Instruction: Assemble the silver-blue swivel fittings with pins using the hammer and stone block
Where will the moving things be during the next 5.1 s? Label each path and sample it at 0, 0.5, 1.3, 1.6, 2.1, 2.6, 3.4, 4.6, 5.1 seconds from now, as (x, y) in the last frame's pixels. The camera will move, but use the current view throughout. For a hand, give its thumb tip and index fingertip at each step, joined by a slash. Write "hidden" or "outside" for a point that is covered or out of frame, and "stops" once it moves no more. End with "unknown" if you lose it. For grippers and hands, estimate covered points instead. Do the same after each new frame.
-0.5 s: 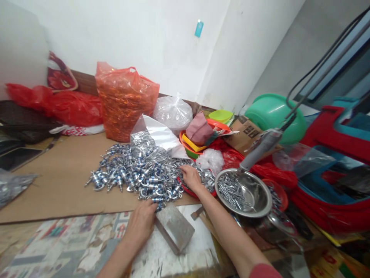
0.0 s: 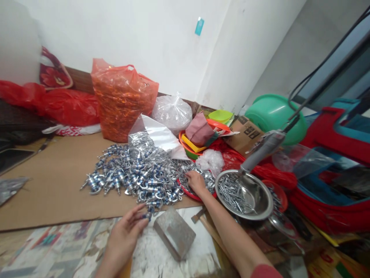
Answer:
silver-blue swivel fitting: (147, 214) (179, 209) (180, 214) (179, 214) (179, 214) stops
left hand: (147, 217)/(145, 204) (183, 212)/(175, 194) (184, 215)/(175, 205) (186, 215)/(179, 211) (183, 214)/(178, 210) (183, 212)/(178, 209) stops
right hand: (185, 177)/(186, 173) (167, 164)/(170, 155) (186, 177)/(186, 174) (195, 172)/(194, 169) (188, 170)/(188, 166) (186, 180)/(180, 174) (175, 164)/(177, 163) (199, 179)/(200, 175) (193, 176)/(195, 174)

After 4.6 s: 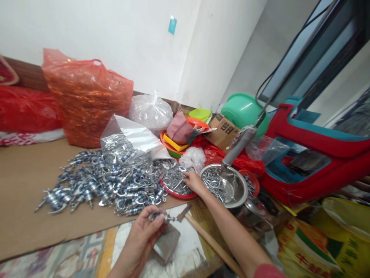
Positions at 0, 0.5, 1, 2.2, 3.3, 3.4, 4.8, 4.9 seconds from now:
right hand: (182, 178)/(183, 174) (177, 176)/(178, 173) (201, 175)/(199, 172) (181, 179)/(180, 176) (178, 173)/(177, 169) (171, 172)/(171, 168) (208, 174)/(207, 169) (200, 174)/(199, 169)

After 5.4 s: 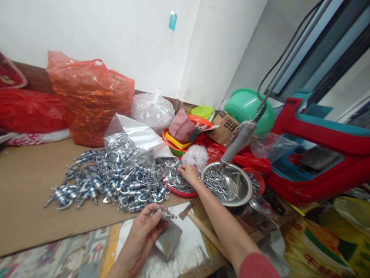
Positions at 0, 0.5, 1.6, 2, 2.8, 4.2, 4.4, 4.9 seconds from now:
silver-blue swivel fitting: (162, 215) (161, 245) (160, 240) (160, 244) (161, 253) (158, 252) stops
small metal pin: hidden hidden hidden hidden hidden (189, 173) (180, 186) (154, 240)
left hand: (164, 211)/(161, 208) (162, 234)/(161, 234) (161, 246)/(161, 233) (161, 249)/(162, 247) (157, 256)/(159, 262) (156, 242)/(146, 221) (154, 244)/(146, 222) (152, 248)/(138, 223)
right hand: (180, 171)/(181, 167) (188, 175)/(186, 175) (169, 239)/(171, 228) (168, 245)/(170, 231) (164, 260)/(161, 251) (189, 177)/(184, 172) (182, 185)/(178, 188) (157, 239)/(153, 242)

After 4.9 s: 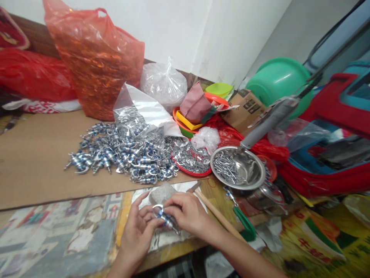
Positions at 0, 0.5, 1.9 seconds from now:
wooden-handled hammer: (223, 220) (223, 220) (213, 228)
right hand: (166, 208)/(163, 210) (167, 209)/(164, 213) (206, 227)/(191, 207)

